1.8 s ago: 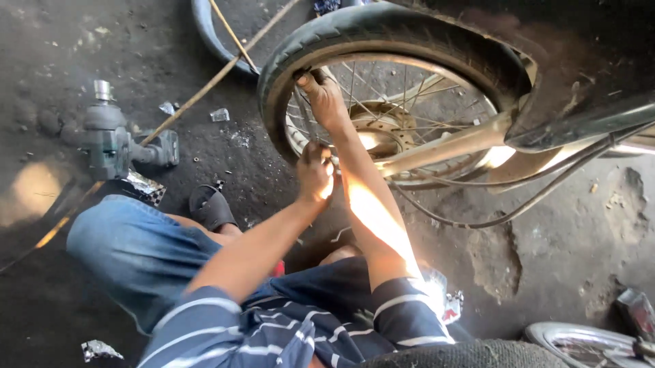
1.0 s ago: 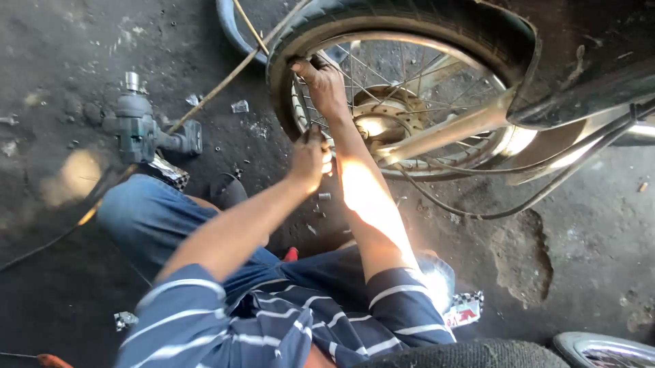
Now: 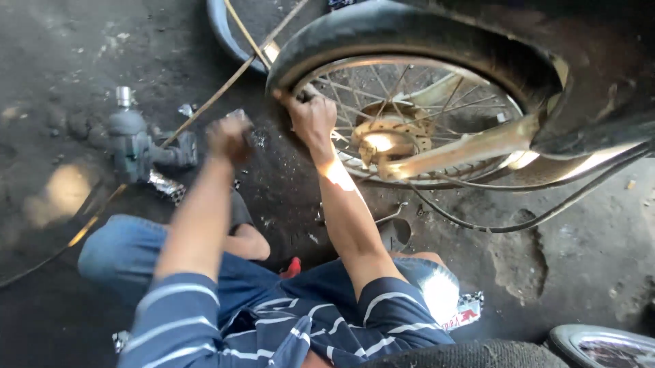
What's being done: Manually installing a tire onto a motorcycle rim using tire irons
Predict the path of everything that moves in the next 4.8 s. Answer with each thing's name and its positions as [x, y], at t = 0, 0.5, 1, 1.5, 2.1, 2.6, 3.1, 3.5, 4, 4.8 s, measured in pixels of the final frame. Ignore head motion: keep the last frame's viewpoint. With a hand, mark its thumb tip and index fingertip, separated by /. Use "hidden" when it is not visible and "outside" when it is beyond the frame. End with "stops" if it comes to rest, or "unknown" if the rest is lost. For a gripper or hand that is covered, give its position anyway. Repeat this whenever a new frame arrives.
spoked motorcycle wheel with black tire: [409, 97] [402, 95] [373, 95] [365, 102] [376, 89] [365, 95] [386, 84] [393, 89] [396, 85] [405, 80]
metal tire iron: [237, 121] [286, 176] [286, 176] [286, 176] [286, 176] [286, 176] [260, 137] [353, 122] [382, 85] [355, 96]
left hand: [245, 122]/[244, 120] [252, 90]/[260, 81] [336, 8]/[324, 16] [260, 49]/[282, 68] [363, 25]/[338, 4] [268, 154]/[259, 148] [262, 147]/[265, 148] [347, 119]/[358, 100] [376, 88]/[384, 62] [358, 108]/[365, 124]
right hand: [272, 88]/[291, 93] [291, 90]/[305, 81] [357, 37]/[360, 29] [323, 96]/[344, 82] [426, 37]/[420, 41] [353, 105]/[372, 94] [337, 48]/[341, 47] [447, 54]/[435, 21] [463, 57]/[459, 24] [369, 48]/[383, 20]

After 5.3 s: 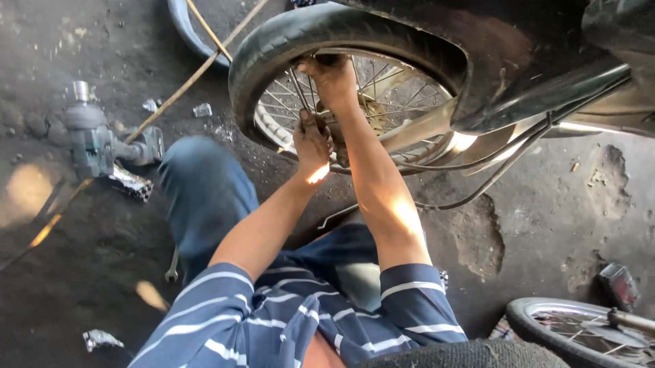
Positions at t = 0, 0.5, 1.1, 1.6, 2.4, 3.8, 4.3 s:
spoked motorcycle wheel with black tire: [353, 90] [357, 94] [373, 100] [362, 98] [356, 94] [340, 96] [312, 94]
metal tire iron: [304, 102] [269, 118] [269, 114] [299, 100] [240, 123] [238, 201] [238, 201]
left hand: [305, 111]/[320, 127] [266, 107]/[267, 146] [268, 97]/[264, 145] [301, 107]/[302, 125] [237, 181]/[231, 176] [212, 57]/[230, 41] [237, 80]/[250, 60]
right hand: [300, 70]/[303, 48] [291, 63]/[302, 46] [297, 63]/[307, 44] [308, 66]/[324, 72] [257, 68]/[262, 56] [265, 119]/[282, 83] [269, 60]/[296, 62]

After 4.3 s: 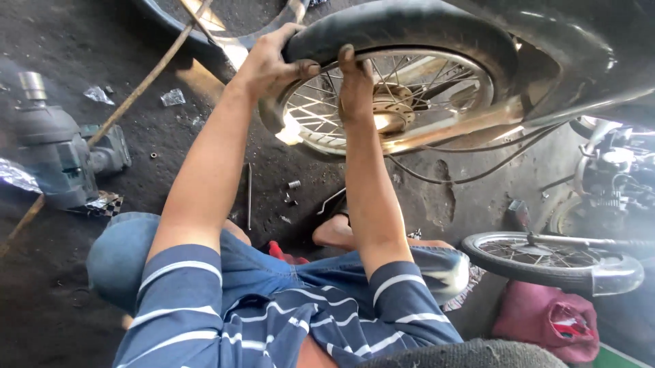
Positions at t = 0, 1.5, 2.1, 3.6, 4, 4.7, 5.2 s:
spoked motorcycle wheel with black tire: [387, 82] [386, 88] [394, 85] [376, 79] [380, 63] [394, 77] [389, 58]
metal tire iron: [249, 196] [249, 196] [249, 196] [249, 196] [248, 158] [398, 110] [436, 58]
left hand: [318, 68]/[310, 41] [277, 108]/[279, 84] [296, 66]/[296, 54] [258, 65]/[269, 51] [248, 172]/[241, 168] [373, 88]/[381, 78] [403, 60]/[411, 42]
right hand: [347, 45]/[346, 43] [314, 91]/[325, 87] [321, 39]/[327, 32] [289, 53]/[290, 63] [258, 56]/[267, 61] [473, 67]/[454, 64] [490, 60]/[481, 36]

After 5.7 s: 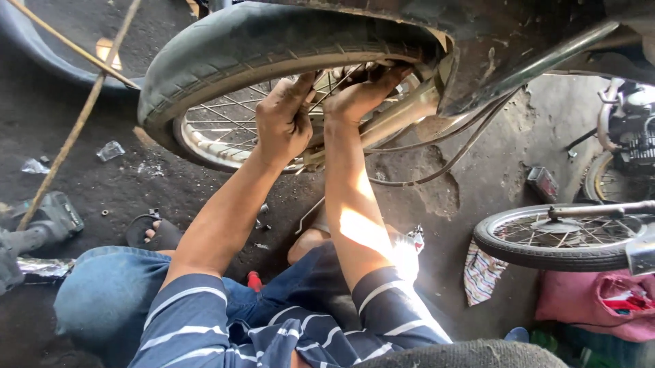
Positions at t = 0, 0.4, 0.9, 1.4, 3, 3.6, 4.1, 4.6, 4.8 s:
spoked motorcycle wheel with black tire: [297, 90] [295, 96] [314, 93] [312, 89] [318, 93] [313, 96] [310, 96] [302, 95] [293, 93]
metal tire iron: [301, 100] [321, 92] [275, 170] [274, 172] hidden [279, 149] [303, 124] [286, 102] [287, 100]
left hand: [300, 96]/[308, 73] [309, 102]/[317, 101] [270, 134]/[288, 139] [279, 172]/[266, 154] outside [266, 117]/[272, 107] [280, 105]/[275, 75] [283, 97]/[287, 84] [285, 98]/[296, 101]
right hand: [404, 76]/[413, 64] [394, 63]/[379, 54] [244, 63]/[247, 37] [210, 72]/[210, 51] [217, 95]/[224, 73] [324, 45]/[304, 25] [360, 49]/[344, 24] [358, 53]/[336, 54] [345, 49]/[323, 47]

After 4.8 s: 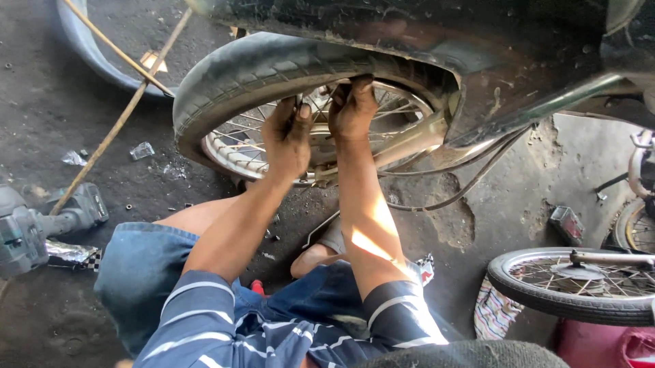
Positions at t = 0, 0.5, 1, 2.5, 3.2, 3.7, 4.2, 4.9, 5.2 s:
spoked motorcycle wheel with black tire: [315, 110] [337, 114] [341, 107] [331, 117] [320, 108] [321, 114] [321, 126] [312, 115] [311, 111]
metal tire iron: [297, 112] [275, 154] [214, 161] [187, 109] [168, 91] [166, 146] [165, 131] [155, 157] [146, 115]
left hand: [306, 114]/[316, 117] [317, 185]/[286, 157] [199, 228]/[195, 226] [191, 119]/[182, 107] [172, 88]/[168, 92] [161, 150]/[152, 152] [180, 128]/[167, 123] [162, 152]/[164, 151] [156, 121]/[152, 120]
right hand: [367, 76]/[347, 73] [258, 95]/[268, 71] [242, 87]/[254, 61] [230, 104]/[270, 61] [311, 51]/[320, 37] [239, 81]/[259, 64] [285, 98]/[306, 84] [219, 97]/[247, 80] [207, 91]/[221, 81]

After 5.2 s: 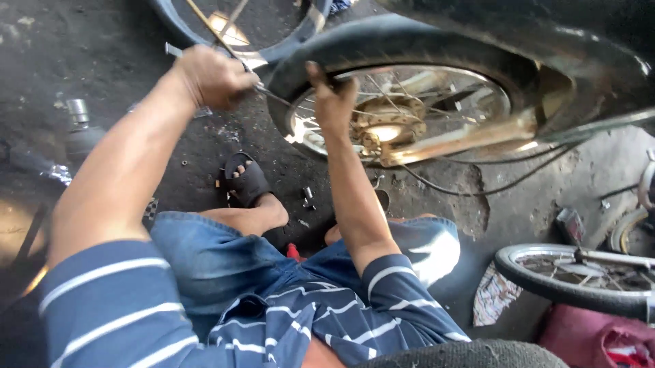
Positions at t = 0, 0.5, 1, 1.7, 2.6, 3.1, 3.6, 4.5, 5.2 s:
spoked motorcycle wheel with black tire: [401, 94] [406, 97] [412, 94] [408, 97] [409, 93] [401, 99] [401, 95] [400, 86] [423, 107]
metal tire iron: [237, 79] [283, 115] [293, 73] [271, 105] [265, 77] [286, 179] [382, 101] [410, 94] [349, 107]
left hand: [245, 86]/[241, 85] [294, 117]/[286, 100] [303, 74]/[301, 59] [278, 108]/[292, 89] [271, 82]/[296, 65] [286, 190]/[288, 178] [380, 106]/[387, 97] [416, 98]/[411, 80] [353, 120]/[363, 125]
right hand: [309, 64]/[318, 55] [320, 112]/[337, 95] [366, 52]/[369, 41] [313, 127]/[322, 104] [347, 48]/[345, 41] [297, 126]/[311, 117] unknown

